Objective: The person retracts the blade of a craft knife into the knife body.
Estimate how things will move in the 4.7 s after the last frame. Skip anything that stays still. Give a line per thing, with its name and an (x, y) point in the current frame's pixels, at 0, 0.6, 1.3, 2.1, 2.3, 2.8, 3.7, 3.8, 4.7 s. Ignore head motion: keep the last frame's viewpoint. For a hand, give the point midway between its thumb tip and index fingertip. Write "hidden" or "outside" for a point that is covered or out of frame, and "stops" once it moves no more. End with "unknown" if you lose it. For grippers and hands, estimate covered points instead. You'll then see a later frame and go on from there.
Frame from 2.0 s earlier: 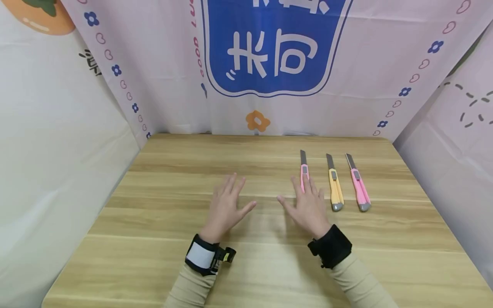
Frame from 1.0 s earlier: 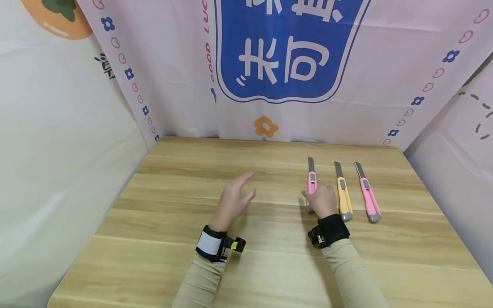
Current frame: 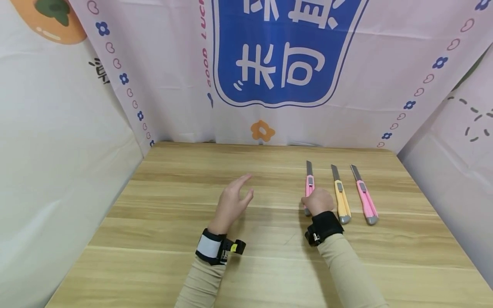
pink craft knife: (310, 188) (302, 181) (287, 168) (285, 167) (284, 167) (280, 169) (293, 182) stops
left hand: (245, 182) (244, 181) (251, 183) (265, 186) (270, 192) (273, 197) (282, 212) (283, 212) (283, 217)
right hand: (300, 202) (293, 194) (279, 181) (275, 181) (274, 181) (271, 183) (282, 172) stops

